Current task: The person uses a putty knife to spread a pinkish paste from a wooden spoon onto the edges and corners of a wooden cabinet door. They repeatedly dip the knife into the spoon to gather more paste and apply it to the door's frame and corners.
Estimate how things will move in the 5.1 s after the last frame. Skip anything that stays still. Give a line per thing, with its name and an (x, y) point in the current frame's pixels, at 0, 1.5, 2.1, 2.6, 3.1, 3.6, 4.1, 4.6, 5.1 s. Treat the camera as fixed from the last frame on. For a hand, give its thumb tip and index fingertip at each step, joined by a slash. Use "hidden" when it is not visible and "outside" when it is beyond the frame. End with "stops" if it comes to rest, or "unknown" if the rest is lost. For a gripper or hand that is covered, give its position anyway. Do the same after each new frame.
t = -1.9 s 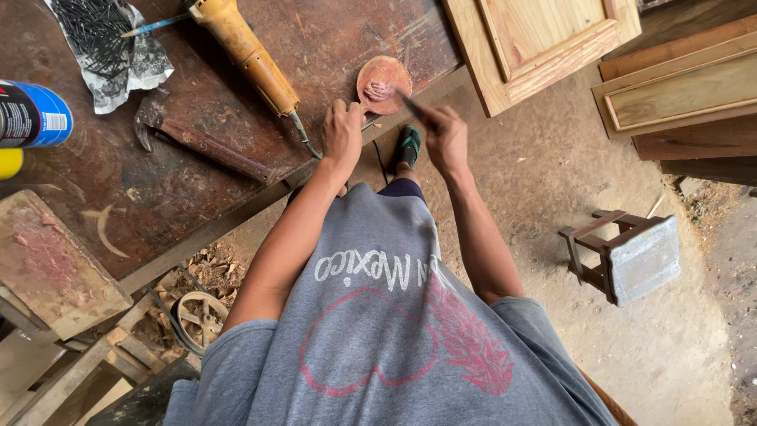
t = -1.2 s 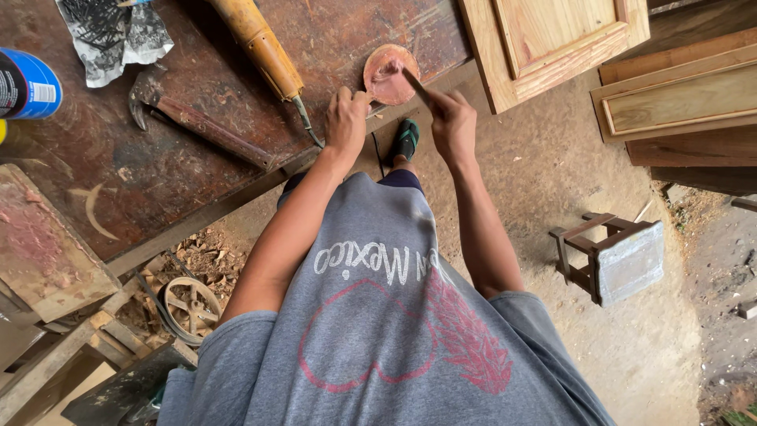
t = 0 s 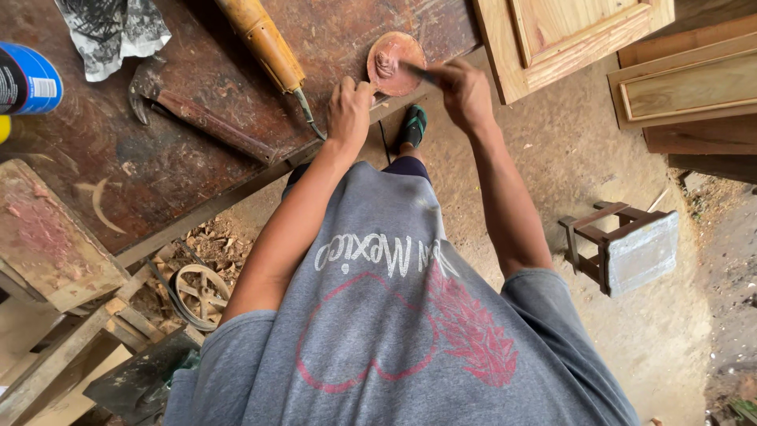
round wooden spoon with pink paste: (395, 66) (395, 69) (394, 70) (399, 91) stops
dark-handled putty knife: (427, 76) (421, 105) (435, 73) (436, 95) (426, 103) (427, 82) (435, 105) (422, 103) (431, 101)
left hand: (370, 96)/(365, 95) (369, 99)/(358, 90) (370, 99)/(365, 93) (363, 84)/(363, 84) (360, 76)/(358, 81) (361, 78)/(363, 78) (358, 74)/(361, 75) (358, 75)/(357, 77) (359, 70)/(355, 79)
right hand: (437, 79)/(425, 72) (429, 108)/(420, 98) (444, 75)/(422, 72) (448, 103)/(445, 96) (438, 106)/(434, 98) (437, 83)/(432, 74) (440, 108)/(435, 104) (438, 109)/(425, 107) (445, 104)/(425, 101)

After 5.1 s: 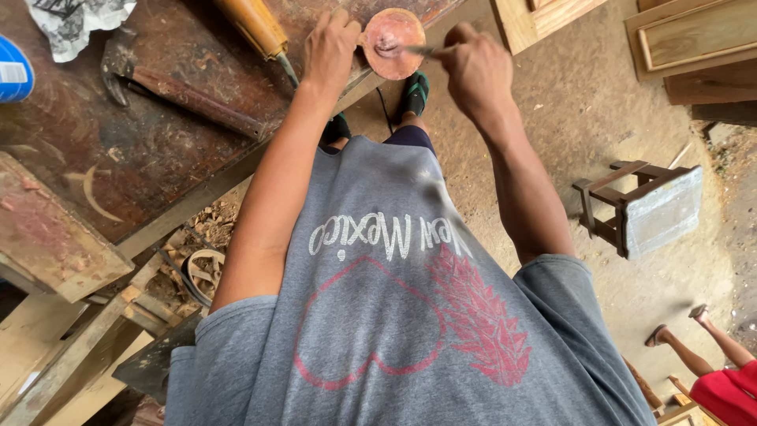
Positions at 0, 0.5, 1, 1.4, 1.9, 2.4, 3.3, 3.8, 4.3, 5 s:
round wooden spoon with pink paste: (392, 44) (392, 48) (391, 44) (390, 23) stops
dark-handled putty knife: (428, 52) (430, 45) (423, 41) (425, 40) (428, 38) (415, 65) (428, 35) (426, 31) (415, 31) (423, 57)
left hand: (348, 25)/(344, 36) (349, 36)/(350, 39) (346, 31)/(345, 38) (368, 60)/(360, 58) (369, 60)/(362, 54) (369, 57)/(362, 55) (368, 58)/(362, 53) (369, 57)/(364, 50) (367, 59)/(362, 52) (368, 62)/(360, 56)
right hand: (444, 54)/(421, 53) (448, 56)/(423, 46) (436, 54)/(429, 53) (440, 62)/(432, 53) (444, 59)/(438, 42) (422, 86)/(422, 65) (437, 45)/(434, 52) (447, 37)/(422, 32) (445, 29)/(419, 29) (437, 64)/(431, 51)

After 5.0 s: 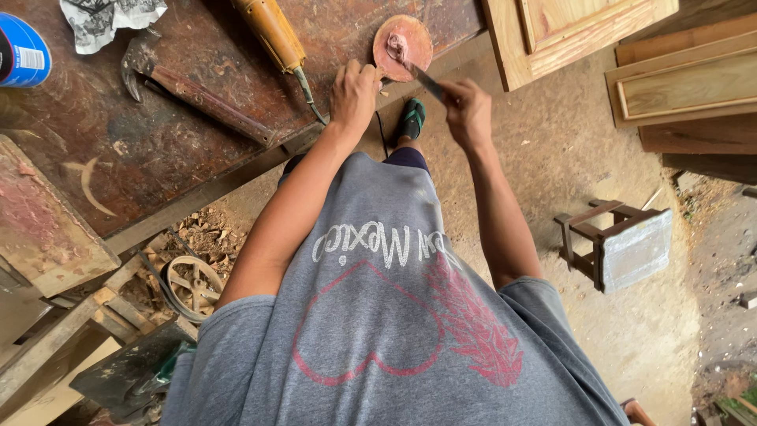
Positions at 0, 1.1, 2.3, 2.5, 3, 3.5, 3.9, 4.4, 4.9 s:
dark-handled putty knife: (429, 84) (429, 73) (440, 55) (443, 56) (428, 73) (451, 71) (427, 80) (428, 95) (445, 83)
right hand: (441, 92)/(437, 79) (447, 74)/(437, 66) (455, 74)/(449, 59) (456, 71)/(448, 53) (447, 90)/(435, 79) (462, 94)/(448, 75) (432, 101)/(435, 87) (426, 119)/(430, 101) (447, 100)/(453, 85)

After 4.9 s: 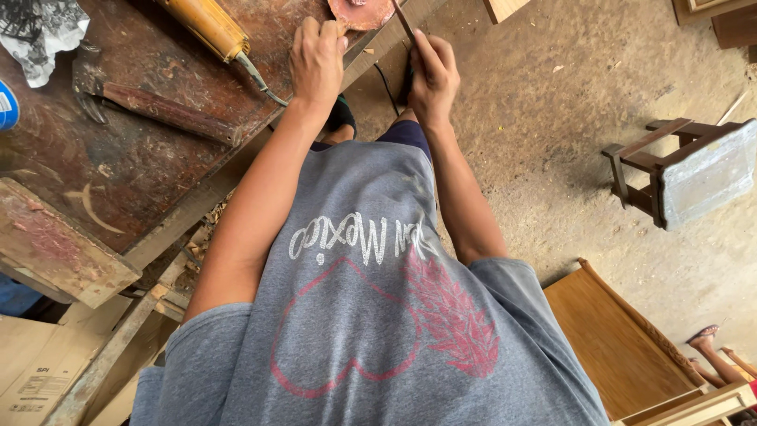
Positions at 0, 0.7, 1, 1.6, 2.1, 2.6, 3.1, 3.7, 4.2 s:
round wooden spoon with pink paste: (361, 11) (358, 18) (361, 14) (364, 12) (365, 6) outside (363, 7) outside outside
dark-handled putty knife: (409, 32) (403, 33) (409, 34) (423, 36) (405, 53) (399, 2) (401, 33) outside (548, 10)
right hand: (416, 53)/(418, 33) (412, 56)/(404, 33) (443, 73)/(434, 54) (437, 50)/(436, 35) (421, 60)/(414, 45) (418, 18)/(414, 14) (411, 55)/(412, 39) (546, 8)/outside (539, 40)/(546, 14)

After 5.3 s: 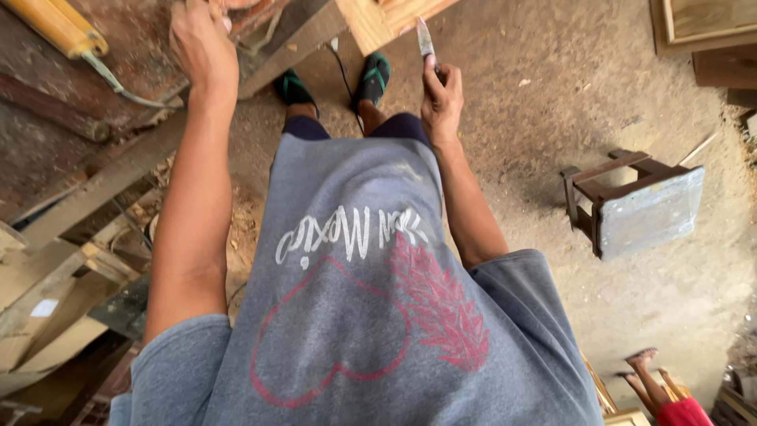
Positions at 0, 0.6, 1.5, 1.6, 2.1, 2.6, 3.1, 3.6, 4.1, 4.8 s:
round wooden spoon with pink paste: (238, 2) (237, 2) (231, 1) (234, 0) outside (237, 2) outside outside stops
dark-handled putty knife: (428, 52) (435, 38) (434, 60) (443, 84) (440, 16) (462, 63) (460, 40) (453, 11) (476, 8) (482, 46)
right hand: (430, 77)/(426, 56) (439, 59)/(442, 43) (440, 66)/(441, 88) (447, 81)/(441, 98) (438, 32)/(449, 19) (458, 85)/(467, 72) (457, 60)/(463, 48) (448, 38)/(455, 17) (473, 39)/(483, 18) (490, 71)/(497, 53)

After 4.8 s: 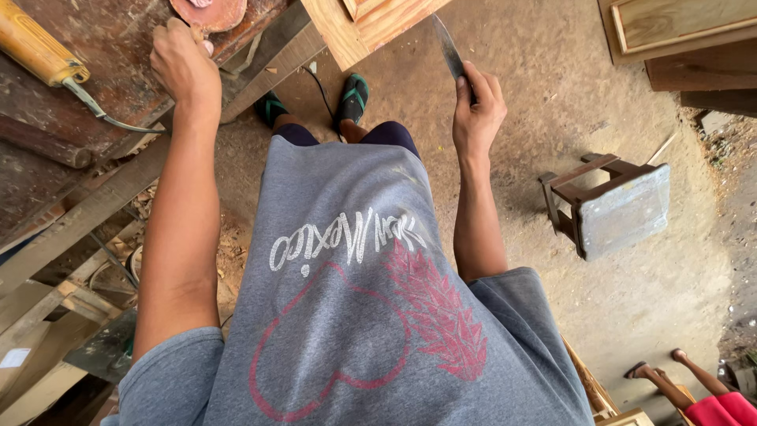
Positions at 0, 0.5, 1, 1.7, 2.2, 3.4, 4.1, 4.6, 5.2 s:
round wooden spoon with pink paste: (208, 11) (212, 16) (215, 22) (211, 6) (213, 22) (452, 16) outside outside outside
dark-handled putty knife: (453, 57) (430, 64) (413, 76) (420, 69) (322, 87) (566, 138) (680, 127) outside outside
left hand: (201, 40)/(184, 31) (204, 42)/(185, 33) (204, 41)/(182, 29) (206, 40)/(190, 35) (220, 71)/(194, 59) (423, 65)/(410, 52) (754, 97)/(746, 89) outside outside
right hand: (463, 79)/(468, 62) (442, 84)/(445, 67) (422, 97)/(424, 80) (425, 91)/(427, 74) (344, 109)/(339, 91) (545, 146)/(558, 137) (703, 124)/(693, 106) outside outside

